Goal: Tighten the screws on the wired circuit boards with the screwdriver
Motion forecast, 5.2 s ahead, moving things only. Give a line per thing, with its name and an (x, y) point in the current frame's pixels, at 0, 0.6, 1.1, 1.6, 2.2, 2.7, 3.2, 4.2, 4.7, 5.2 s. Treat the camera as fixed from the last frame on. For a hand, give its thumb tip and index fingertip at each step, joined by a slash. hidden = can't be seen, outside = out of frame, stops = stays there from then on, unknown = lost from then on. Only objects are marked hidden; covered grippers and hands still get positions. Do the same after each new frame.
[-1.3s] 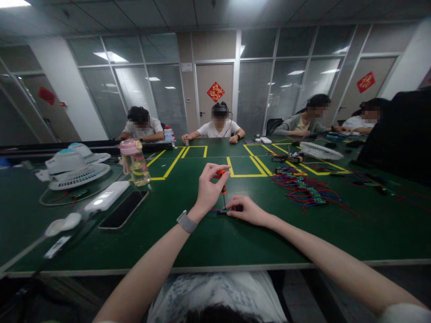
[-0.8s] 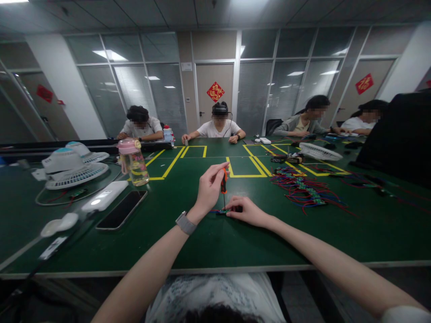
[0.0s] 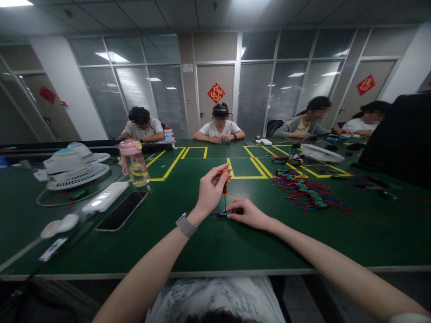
orange and black screwdriver: (225, 188) (225, 187) (223, 185) (223, 179) (224, 178) (221, 182) stops
small circuit board with red and blue wires: (224, 214) (223, 213) (223, 211) (222, 203) stops
left hand: (227, 173)/(231, 165) (228, 173)/(231, 167) (223, 170)/(229, 162) (226, 166)/(229, 160) (225, 162)/(230, 159) (222, 167)/(225, 163) (223, 168)/(225, 163) (217, 166)/(221, 158) (220, 167)/(222, 159) (222, 168)/(223, 162)
right hand: (227, 217)/(224, 214) (228, 215)/(224, 213) (227, 212)/(223, 210) (225, 206)/(223, 204) stops

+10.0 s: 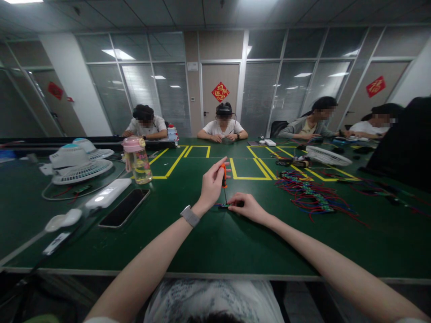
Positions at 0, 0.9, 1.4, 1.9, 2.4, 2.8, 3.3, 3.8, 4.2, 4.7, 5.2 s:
left hand: (225, 168)/(229, 159) (227, 169)/(227, 159) (226, 169)/(228, 162) (226, 169)/(229, 158) (225, 168)/(228, 159) (224, 168)/(228, 158) (226, 169)/(226, 159) (228, 171)/(228, 162) (222, 169)/(222, 159) (219, 168)/(217, 161) (230, 189)/(230, 186)

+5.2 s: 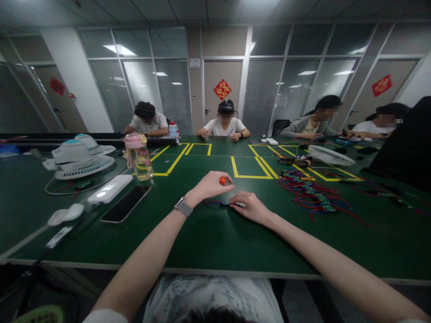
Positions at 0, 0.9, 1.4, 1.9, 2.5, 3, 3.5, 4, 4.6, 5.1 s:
orange and black screwdriver: (223, 182) (225, 195) (211, 169) (212, 175) (219, 189) stops
small circuit board with red and blue wires: (225, 205) (229, 202) (226, 200) (230, 208) (305, 226) (306, 224) (304, 222) (303, 218) stops
left hand: (231, 186)/(231, 184) (226, 208)/(225, 202) (224, 166)/(222, 172) (222, 172)/(219, 177) (226, 188)/(222, 189) stops
right hand: (231, 205)/(228, 207) (233, 200)/(228, 203) (231, 200)/(228, 202) (237, 209)/(234, 212) (313, 233)/(309, 229) (311, 228)/(309, 225) (309, 222)/(305, 221) stops

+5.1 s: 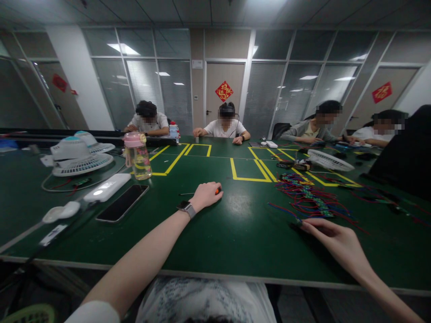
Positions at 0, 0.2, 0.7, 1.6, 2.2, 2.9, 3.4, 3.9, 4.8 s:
small circuit board with red and blue wires: (299, 221) (299, 220) (296, 228) (297, 230) (298, 231) (316, 244) (339, 234) (328, 220) (326, 217)
right hand: (303, 225)/(302, 223) (304, 225)/(303, 224) (300, 233)/(301, 234) (302, 237)/(305, 240) (305, 238)/(305, 239) (328, 252)/(324, 251) (353, 247)/(344, 239) (337, 237)/(331, 222) (335, 237)/(330, 219)

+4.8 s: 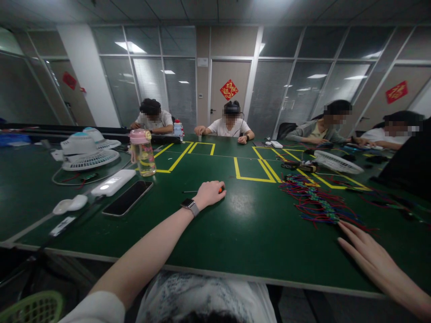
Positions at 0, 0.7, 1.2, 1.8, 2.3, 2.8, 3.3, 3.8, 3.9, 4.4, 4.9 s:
orange and black screwdriver: (221, 189) (221, 190) (221, 190) (221, 190) (221, 189) (222, 189) (220, 180) (220, 179) (222, 181) (226, 184) (226, 185)
small circuit board with red and blue wires: hidden hidden hidden hidden (277, 173) (255, 179) (230, 185) (226, 208) stops
left hand: (226, 192)/(224, 189) (226, 191)/(224, 189) (226, 191)/(224, 190) (226, 191)/(224, 190) (226, 191)/(224, 190) (226, 192)/(224, 190) (224, 177)/(223, 181) (217, 157)/(219, 164) (220, 160)/(221, 167) (227, 165)/(229, 174) (228, 166)/(231, 174)
right hand: (341, 241)/(336, 223) (359, 234)/(354, 225) (312, 177)/(306, 178) (285, 175)/(287, 174) (274, 171)/(278, 170) (264, 169)/(267, 170) (233, 190)/(228, 187) (228, 212)/(226, 210) stops

